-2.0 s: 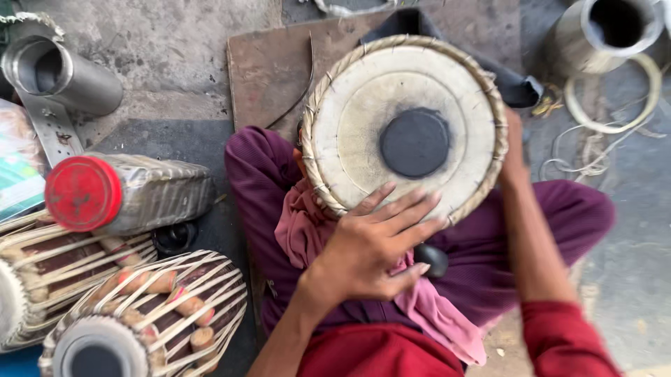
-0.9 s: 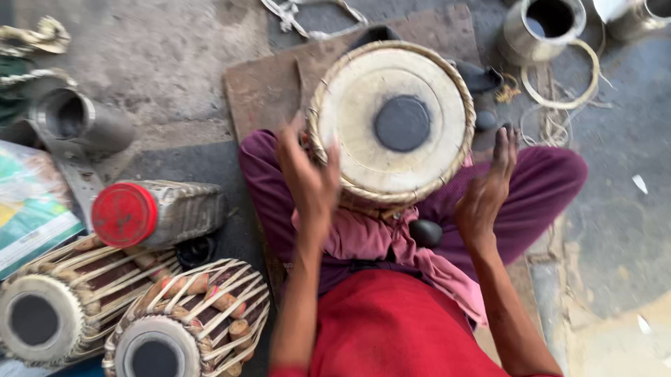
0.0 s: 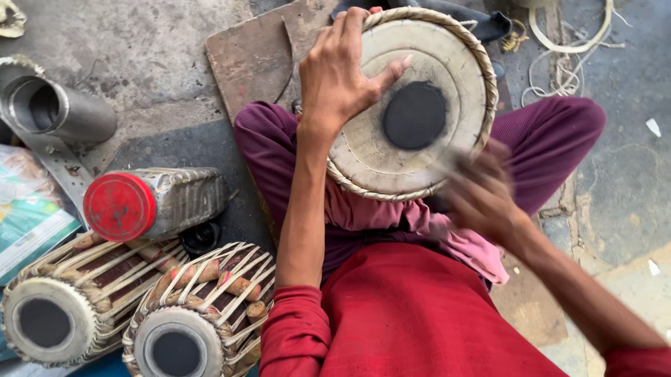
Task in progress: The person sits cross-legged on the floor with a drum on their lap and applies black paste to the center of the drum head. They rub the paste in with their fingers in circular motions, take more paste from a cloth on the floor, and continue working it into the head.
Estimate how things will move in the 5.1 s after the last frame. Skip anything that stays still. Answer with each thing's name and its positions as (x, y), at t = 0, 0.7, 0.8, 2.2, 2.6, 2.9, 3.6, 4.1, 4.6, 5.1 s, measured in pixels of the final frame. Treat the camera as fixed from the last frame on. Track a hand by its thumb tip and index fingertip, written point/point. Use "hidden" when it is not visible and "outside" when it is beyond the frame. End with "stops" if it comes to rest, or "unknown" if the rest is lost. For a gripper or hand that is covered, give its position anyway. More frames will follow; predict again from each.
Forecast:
tabla drum with cream head and black center: (404, 104) (397, 109) (395, 110) (367, 108) (382, 109) (384, 109) (386, 107) stops
blue-gray denim cloth: (446, 13) (404, 10) (402, 8) (422, 10) outside stops
left hand: (408, 61)/(368, 17) (388, 69)/(347, 22) (386, 68)/(347, 22) (377, 62)/(347, 9) (386, 45)/(350, 12) (384, 47)/(351, 15) stops
right hand: (433, 225)/(439, 161) (462, 54)/(455, 35) (453, 57)/(450, 37) (454, 32)/(446, 2) (448, 24)/outside unknown

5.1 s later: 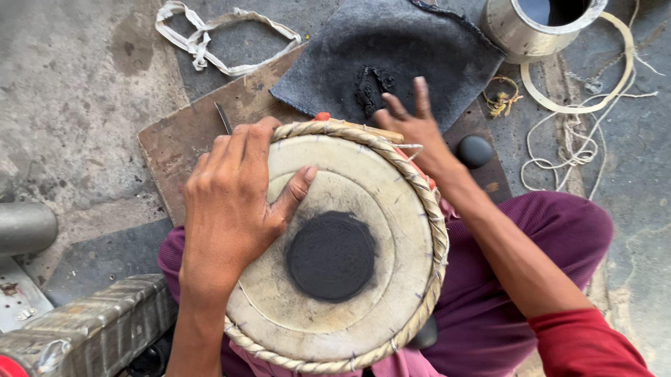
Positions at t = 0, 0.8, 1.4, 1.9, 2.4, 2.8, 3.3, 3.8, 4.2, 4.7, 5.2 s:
tabla drum with cream head and black center: (328, 245) (331, 248) (327, 249) (325, 244) (324, 248) (320, 251) (320, 242) (323, 244) (329, 245) (341, 241) (347, 243)
left hand: (314, 168)/(275, 125) (316, 171)/(276, 127) (311, 174)/(271, 129) (308, 167)/(270, 122) (306, 170)/(268, 127) (300, 176)/(262, 133) (304, 163)/(266, 123) (306, 164)/(268, 122) (310, 166)/(272, 121) (294, 156)/(299, 119) (297, 147)/(302, 121)
right hand: (381, 129)/(374, 120) (394, 90)/(389, 73) (365, 104)/(368, 96) (380, 107)/(380, 93) (381, 92)/(372, 77) (360, 116)/(366, 107) (403, 90)/(409, 78) (422, 81)/(423, 68) (424, 78)/(428, 53) (392, 291)/(364, 275) (414, 311)/(399, 293)

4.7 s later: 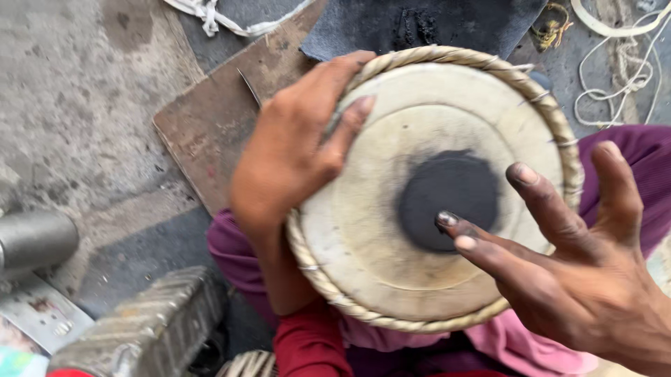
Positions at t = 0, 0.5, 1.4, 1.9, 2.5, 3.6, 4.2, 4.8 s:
left hand: (368, 98)/(370, 53) (373, 87)/(373, 55) (371, 91)/(375, 60) (370, 94)/(370, 68) (367, 98)/(371, 62) (354, 138)/(355, 88) (345, 169)/(339, 123) (351, 170)/(341, 126)
right hand: (489, 236)/(465, 220) (508, 256)/(489, 239) (487, 261)/(471, 265) (480, 291)/(473, 281) (517, 240)/(509, 216) (610, 39)/outside (442, 62)/(437, 37) (426, 87)/(427, 81)

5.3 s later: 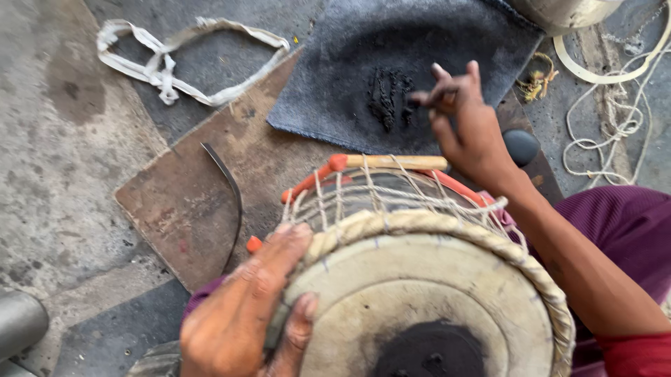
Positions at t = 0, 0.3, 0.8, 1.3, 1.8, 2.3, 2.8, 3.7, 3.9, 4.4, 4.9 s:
tabla drum with cream head and black center: (416, 319) (412, 310) (414, 308) (409, 314) (409, 310) (407, 310) (408, 309) (400, 312) (400, 317) (412, 326) (412, 314)
left hand: (310, 286)/(296, 233) (304, 279)/(289, 231) (303, 278)/(287, 227) (300, 270)/(288, 219) (298, 271)/(284, 220) (294, 268)/(284, 220) (293, 270)/(281, 220) (285, 261)/(275, 214) (287, 257)/(278, 212) (308, 238)/(301, 193) (310, 246)/(300, 192)
right hand: (429, 113)/(432, 97) (424, 103)/(420, 79) (400, 133)/(401, 116) (459, 75)/(466, 58) (422, 108)/(411, 89) (418, 116)/(414, 113) (435, 96)/(434, 76) (467, 79)/(473, 59) (491, 87)/(498, 61) (531, 325)/(510, 317) (491, 81)/(482, 57)

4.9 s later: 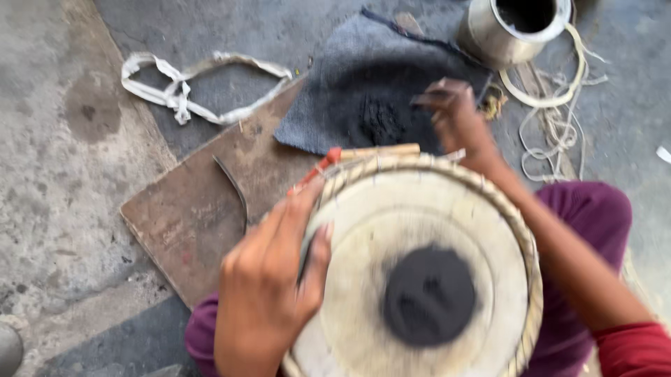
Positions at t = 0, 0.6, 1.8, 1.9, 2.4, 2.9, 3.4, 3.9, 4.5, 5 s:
left hand: (322, 230)/(316, 181) (300, 272)/(283, 226) (312, 241)/(306, 194) (317, 238)/(308, 191) (328, 213)/(323, 173) (327, 211)/(319, 176) (330, 212)/(322, 173) (333, 212)/(323, 183) (331, 209)/(327, 172) (332, 206)/(330, 174)
right hand: (453, 113)/(444, 94) (407, 157)/(404, 135) (514, 169)/(511, 148) (511, 247)/(493, 232) (491, 370)/(470, 352) (508, 319)/(475, 300) (492, 342)/(478, 297) (482, 323)/(459, 299) (471, 332)/(466, 306) (474, 335)/(465, 313)

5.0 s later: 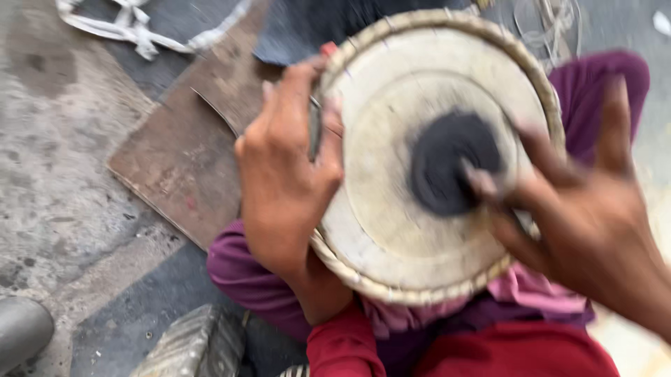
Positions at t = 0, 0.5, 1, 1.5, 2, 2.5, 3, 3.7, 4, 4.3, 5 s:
tabla drum with cream head and black center: (436, 157) (436, 159) (435, 159) (437, 164) (435, 148) (450, 162) (457, 158) (453, 161) (451, 161) (454, 162) (457, 158)
left hand: (329, 98)/(323, 59) (333, 92)/(329, 60) (321, 95)/(320, 58) (318, 103)/(322, 59) (276, 135)/(266, 135) (382, 121)/(356, 55) (389, 118)/(357, 60) (382, 119)/(353, 65) (378, 121)/(351, 67) (378, 122)/(351, 62) (498, 197)/(527, 170)
right hand: (484, 211)/(474, 191) (488, 208)/(481, 190) (484, 191)/(479, 170) (471, 201)/(479, 191) (551, 136)/(583, 100) (497, 187)/(490, 156) (508, 181)/(479, 154) (500, 210)/(492, 182) (518, 189)/(506, 160) (520, 179)/(518, 152) (592, 172)/(552, 124)

